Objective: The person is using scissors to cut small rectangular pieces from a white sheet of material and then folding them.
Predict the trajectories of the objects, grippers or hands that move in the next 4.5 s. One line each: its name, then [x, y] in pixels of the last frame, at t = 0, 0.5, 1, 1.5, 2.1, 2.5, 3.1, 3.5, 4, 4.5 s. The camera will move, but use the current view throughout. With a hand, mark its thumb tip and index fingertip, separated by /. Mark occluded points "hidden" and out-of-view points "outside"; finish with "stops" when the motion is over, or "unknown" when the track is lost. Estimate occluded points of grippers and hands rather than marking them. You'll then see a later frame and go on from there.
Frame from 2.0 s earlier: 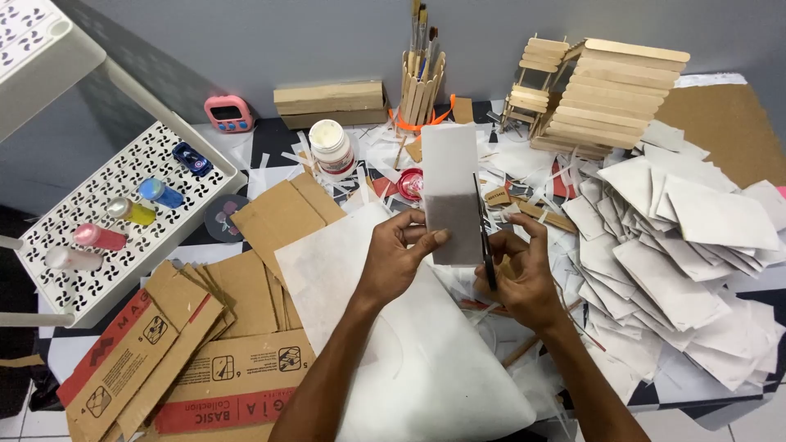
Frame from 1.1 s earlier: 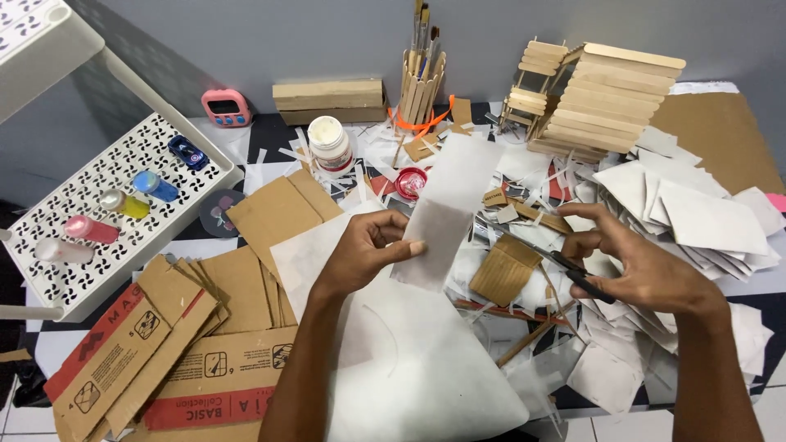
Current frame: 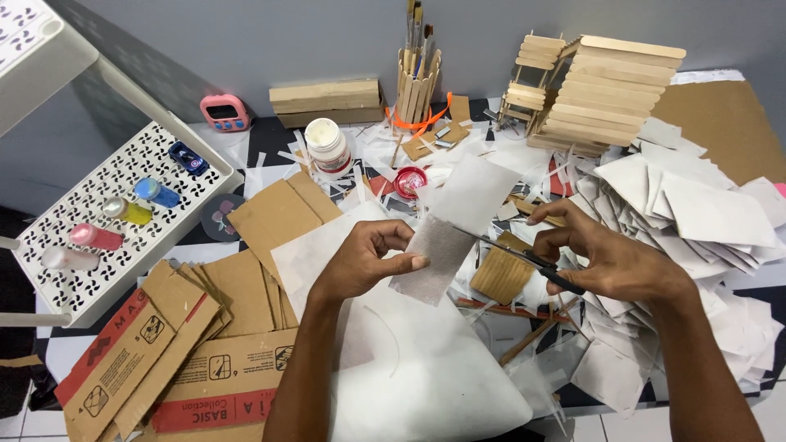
black-handled scissors: [528, 257] [549, 263] [502, 247] [512, 259] [512, 259] [512, 259] [499, 249] [513, 254] [505, 271] [442, 272]
small white-covered rectangular card: [434, 260] [418, 247] [401, 206] [424, 222] [469, 153] [405, 187] [369, 192] [370, 194] [364, 191] [359, 195]
thin white sheet piece: [476, 192] [454, 176] [397, 127] [441, 148] [519, 94] [441, 135] [409, 151] [411, 153] [415, 156] [404, 147]
small cardboard scrap with red stripe: [504, 270] [504, 270] [504, 270] [504, 270] [504, 270] [504, 270] [504, 270] [504, 270] [483, 299] [465, 335]
left hand: [425, 261]/[420, 256] [411, 249]/[402, 246] [394, 211]/[391, 199] [416, 229]/[415, 212] [419, 210]/[425, 215] [431, 200]/[438, 192] [388, 195]/[367, 176] [394, 197]/[372, 177] [394, 193]/[381, 181] [396, 200]/[382, 189]
right hand: [552, 278]/[531, 227] [553, 290]/[534, 222] [516, 271]/[514, 226] [448, 234]/[476, 199] [488, 160]/[534, 156] [423, 197]/[462, 198] [513, 264]/[508, 237] [523, 268]/[505, 222] [514, 308]/[517, 245] [444, 298]/[466, 244]

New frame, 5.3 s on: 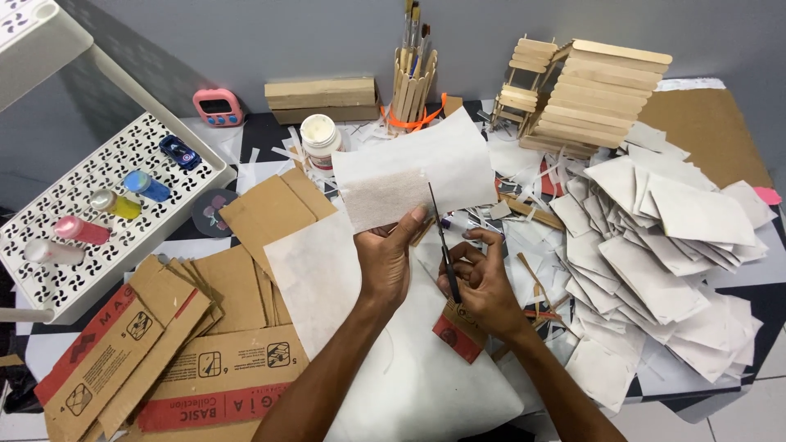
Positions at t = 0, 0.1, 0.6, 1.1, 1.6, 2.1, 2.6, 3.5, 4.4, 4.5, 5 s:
black-handled scissors: [446, 252] [447, 249] [452, 246] [459, 241] [468, 239] [459, 251] [480, 280] [461, 261] [464, 253] [465, 251] [477, 246]
small white-covered rectangular card: [387, 201] [387, 202] [397, 204] [408, 206] [418, 209] [389, 207] [379, 183] [394, 196] [413, 203] [419, 206] [434, 213]
thin white sheet piece: [436, 160] [439, 161] [449, 161] [459, 159] [474, 163] [442, 167] [438, 174] [452, 178] [471, 189] [473, 194] [498, 200]
left hand: [424, 209]/[408, 190] [425, 211]/[409, 190] [435, 215]/[416, 191] [444, 217]/[428, 195] [455, 224]/[443, 203] [415, 206]/[403, 186] [399, 211]/[396, 192] [430, 232]/[425, 216] [448, 238]/[442, 234] [451, 242]/[442, 236] [462, 251]/[456, 245]
right hand: [439, 280]/[466, 233] [440, 279]/[466, 233] [446, 275]/[474, 233] [453, 269]/[481, 231] [456, 267]/[488, 230] [460, 278]/[474, 243] [495, 308]/[490, 264] [462, 291]/[491, 258] [459, 281]/[491, 261] [459, 282]/[491, 262] [464, 274]/[496, 256]

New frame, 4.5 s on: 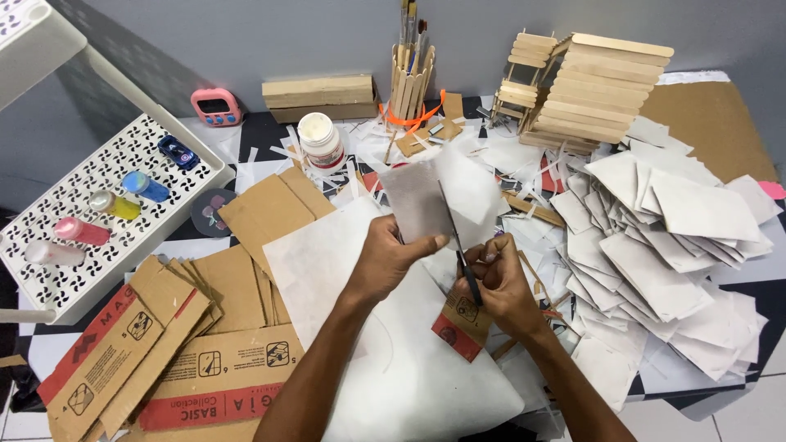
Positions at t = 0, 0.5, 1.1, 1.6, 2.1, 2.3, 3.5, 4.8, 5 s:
black-handled scissors: [461, 249] [468, 244] [474, 239] [516, 218] [513, 189] [523, 186] [445, 250] [457, 248] [497, 209]
small white-covered rectangular card: [416, 204] [433, 211] [440, 215] [434, 214] [459, 218] [462, 213] [387, 203] [410, 207] [427, 203]
thin white sheet piece: [468, 192] [494, 198] [502, 210] [496, 174] stops
left hand: [450, 240]/[441, 234] [460, 249]/[455, 243] [461, 256]/[453, 251] [456, 250]/[447, 245] [458, 259]/[459, 228] [448, 253]/[446, 209] [422, 208]/[398, 178] [448, 220]/[433, 195] [441, 242]/[437, 227]
right hand: [458, 280]/[491, 260] [463, 272]/[496, 254] [470, 265]/[504, 252] [499, 255]/[531, 232] [475, 222]/[527, 205] [482, 213]/[536, 196] [430, 286]/[449, 227] [441, 268]/[467, 223] [475, 242]/[507, 194]

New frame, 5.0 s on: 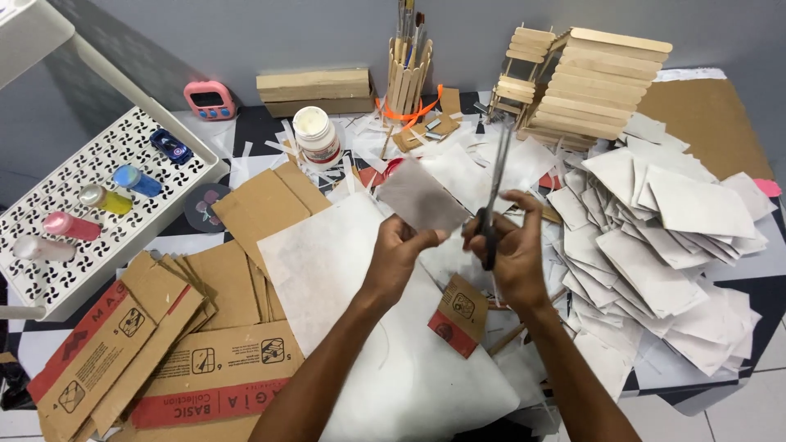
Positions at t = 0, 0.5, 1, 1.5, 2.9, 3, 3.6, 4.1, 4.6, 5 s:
black-handled scissors: [491, 206] [465, 223] [443, 250] [447, 241] [558, 140] [553, 140] [511, 151] [509, 157] [508, 148] [460, 231]
small white-covered rectangular card: [421, 200] [429, 235] [410, 236] [418, 237] [477, 192] [470, 192] [439, 214] [445, 230] [448, 216] [338, 160]
left hand: [435, 239]/[431, 224] [437, 215]/[439, 207] [412, 208]/[415, 204] [426, 213]/[426, 209] [420, 204]/[403, 165] [408, 196]/[416, 200] [438, 213]/[437, 206] [439, 204]/[439, 196] [444, 235]/[438, 230] [349, 169]/[347, 170]
right hand: [469, 239]/[502, 191] [438, 263]/[468, 204] [433, 285]/[444, 225] [435, 273]/[456, 225] [511, 179]/[546, 145] [502, 178]/[540, 142] [471, 194]/[497, 152] [461, 199]/[497, 154] [462, 182]/[504, 139] [470, 273]/[468, 206]

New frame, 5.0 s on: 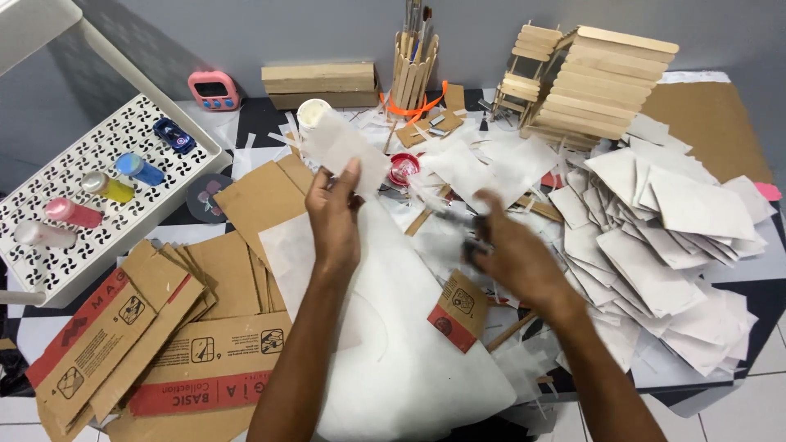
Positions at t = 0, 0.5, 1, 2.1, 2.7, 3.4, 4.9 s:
black-handled scissors: [464, 227] [447, 240] [441, 242] [460, 265] stops
small white-covered rectangular card: [345, 153] [344, 156] [356, 162] [421, 172] [419, 185] [430, 192] [430, 199]
thin white sheet piece: [491, 169] [491, 169] [491, 169] [422, 230] [420, 237] [423, 242] [418, 251]
left hand: [355, 163]/[353, 164] [357, 161]/[352, 169] [370, 162]/[366, 162] [399, 185]/[405, 166] [412, 182]/[412, 168] [405, 182]/[404, 175] [405, 183]/[412, 174]
right hand: [472, 271]/[472, 203] [465, 276]/[459, 210] [471, 282]/[456, 229] [477, 189]/[495, 161] [468, 199]/[482, 170] [450, 207]/[477, 169] [456, 205]/[480, 155]

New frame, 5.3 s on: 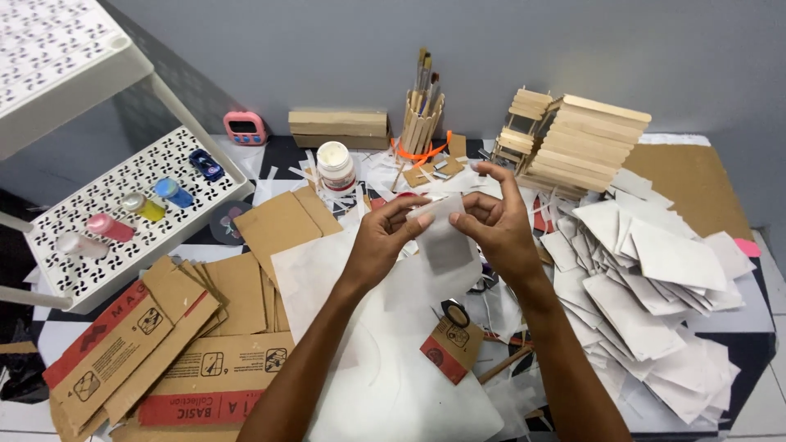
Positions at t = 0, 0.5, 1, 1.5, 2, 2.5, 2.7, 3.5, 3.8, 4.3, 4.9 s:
small white-covered rectangular card: [443, 235] [421, 223] [404, 218] [311, 184] [301, 197] [305, 200] [306, 200] [309, 201] stops
thin white sheet piece: [424, 276] [420, 257] [408, 244] [388, 232] stops
left hand: [429, 219]/[432, 197] [415, 232]/[422, 220] [399, 225]/[387, 218] [307, 196]/[300, 196] [312, 205]/[314, 190] [314, 210]/[317, 195] [314, 209]/[317, 195] [316, 210]/[320, 198] stops
right hand: [451, 220]/[474, 165] [432, 208]/[457, 159] [420, 200]/[441, 146] [427, 190]/[414, 147] [338, 175]/[330, 160] [334, 173]/[330, 167] [335, 174]/[332, 167] [336, 172]/[334, 162] [333, 173]/[338, 157] [346, 173]/[338, 153] [346, 173]/[338, 156]

